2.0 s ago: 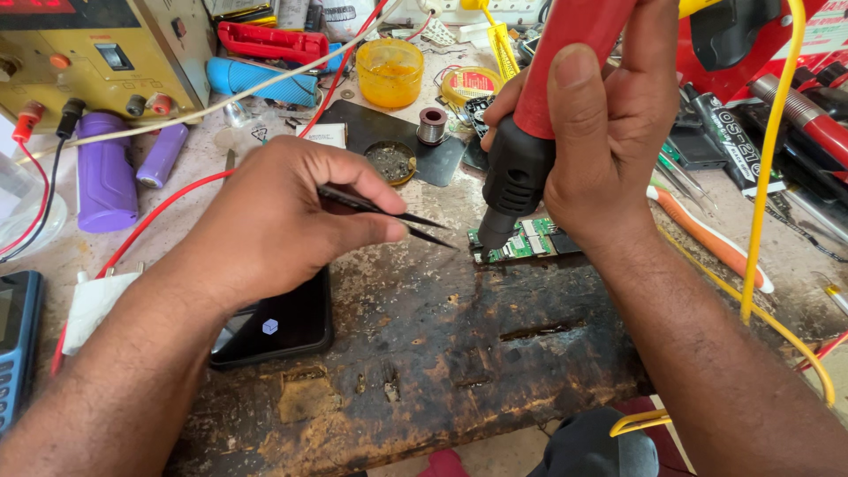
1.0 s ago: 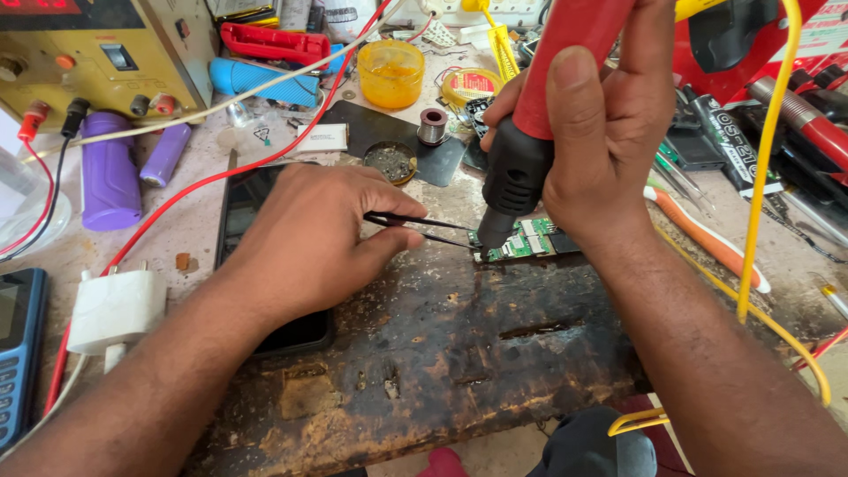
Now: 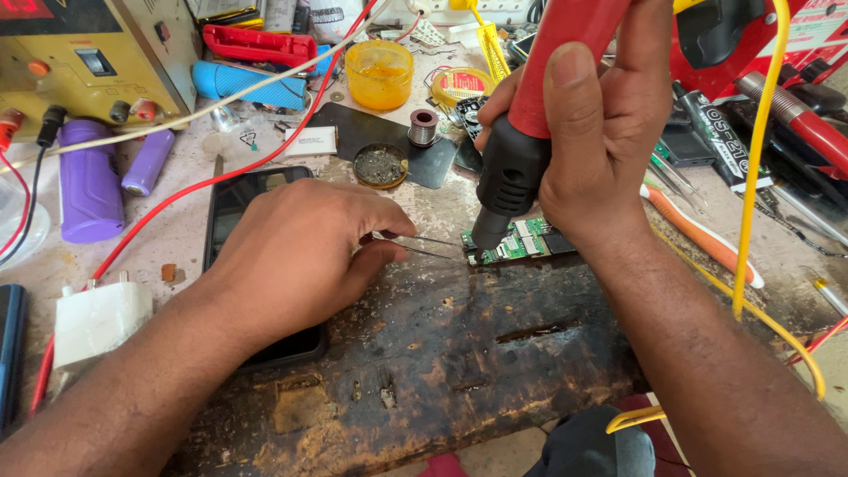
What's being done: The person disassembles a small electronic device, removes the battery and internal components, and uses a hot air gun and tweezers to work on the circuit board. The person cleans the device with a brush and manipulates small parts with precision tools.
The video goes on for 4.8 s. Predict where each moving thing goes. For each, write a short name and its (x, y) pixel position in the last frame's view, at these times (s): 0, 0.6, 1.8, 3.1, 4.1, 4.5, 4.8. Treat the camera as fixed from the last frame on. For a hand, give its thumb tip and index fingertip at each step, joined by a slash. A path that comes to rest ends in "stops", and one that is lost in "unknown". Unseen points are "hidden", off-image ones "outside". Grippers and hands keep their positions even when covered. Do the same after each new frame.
black tweezers: (404, 242) (410, 244) (407, 240) hidden (398, 220) (430, 254) (427, 257)
left hand: (398, 255)/(407, 232) (390, 251)/(399, 234) (410, 259)/(393, 222) (66, 177)/(170, 218) (413, 233)/(399, 199) (412, 269)/(416, 244) (414, 270)/(414, 253)

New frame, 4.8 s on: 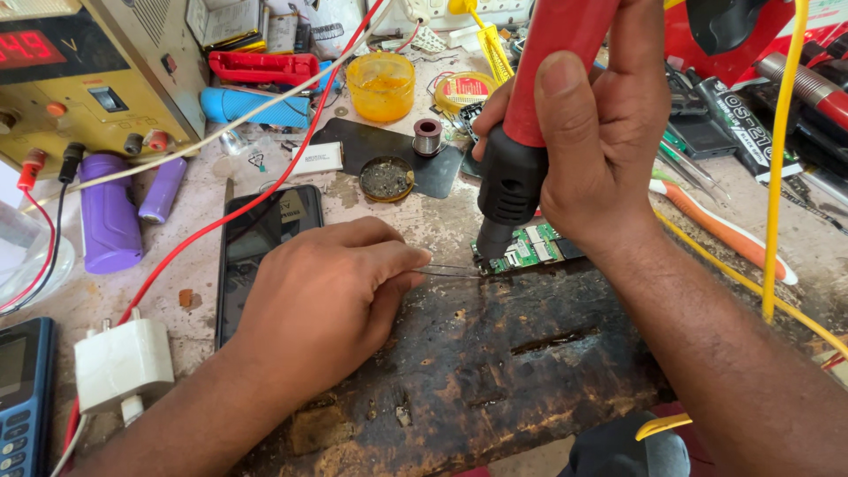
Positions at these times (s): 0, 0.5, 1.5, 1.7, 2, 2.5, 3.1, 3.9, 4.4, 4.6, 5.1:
right hand: (554, 77)/outside (559, 80)/outside (560, 78)/(564, 3) (559, 85)/(559, 9) (552, 91)/(554, 12) (555, 85)/(556, 18) (556, 86)/(559, 10) (557, 88)/(556, 12) (559, 87)/(556, 15) (556, 86)/(559, 10) (561, 84)/(556, 29)

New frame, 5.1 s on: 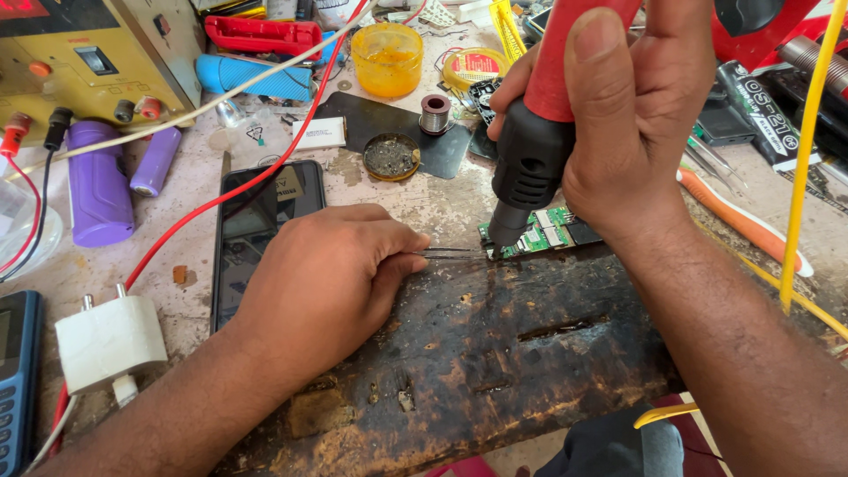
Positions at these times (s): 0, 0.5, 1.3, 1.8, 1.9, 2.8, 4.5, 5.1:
right hand: (595, 50)/outside (596, 52)/outside (591, 55)/outside (592, 52)/outside (591, 50)/outside (591, 45)/outside (591, 51)/(582, 1) (589, 56)/(582, 1)

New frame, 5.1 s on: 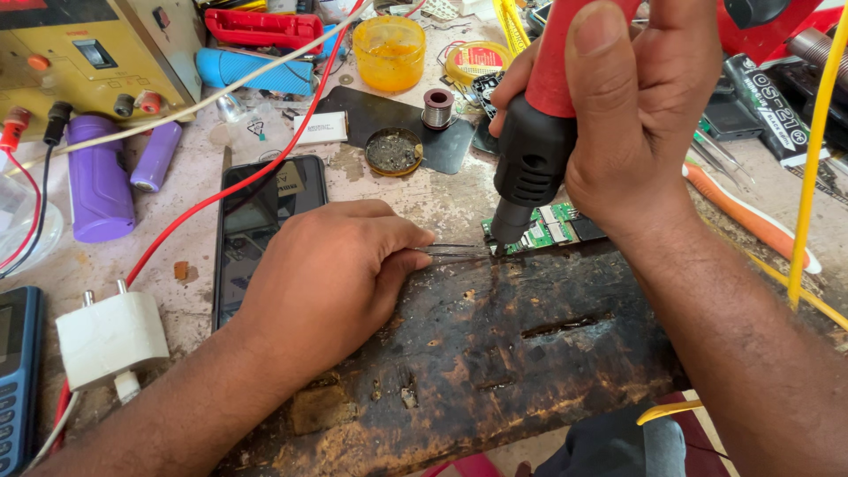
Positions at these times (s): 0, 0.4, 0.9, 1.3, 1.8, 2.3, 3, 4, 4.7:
right hand: (598, 46)/outside (605, 43)/outside (604, 42)/outside (599, 50)/outside (600, 49)/outside (599, 50)/outside (603, 44)/outside (604, 46)/(592, 9) (605, 50)/(589, 11)

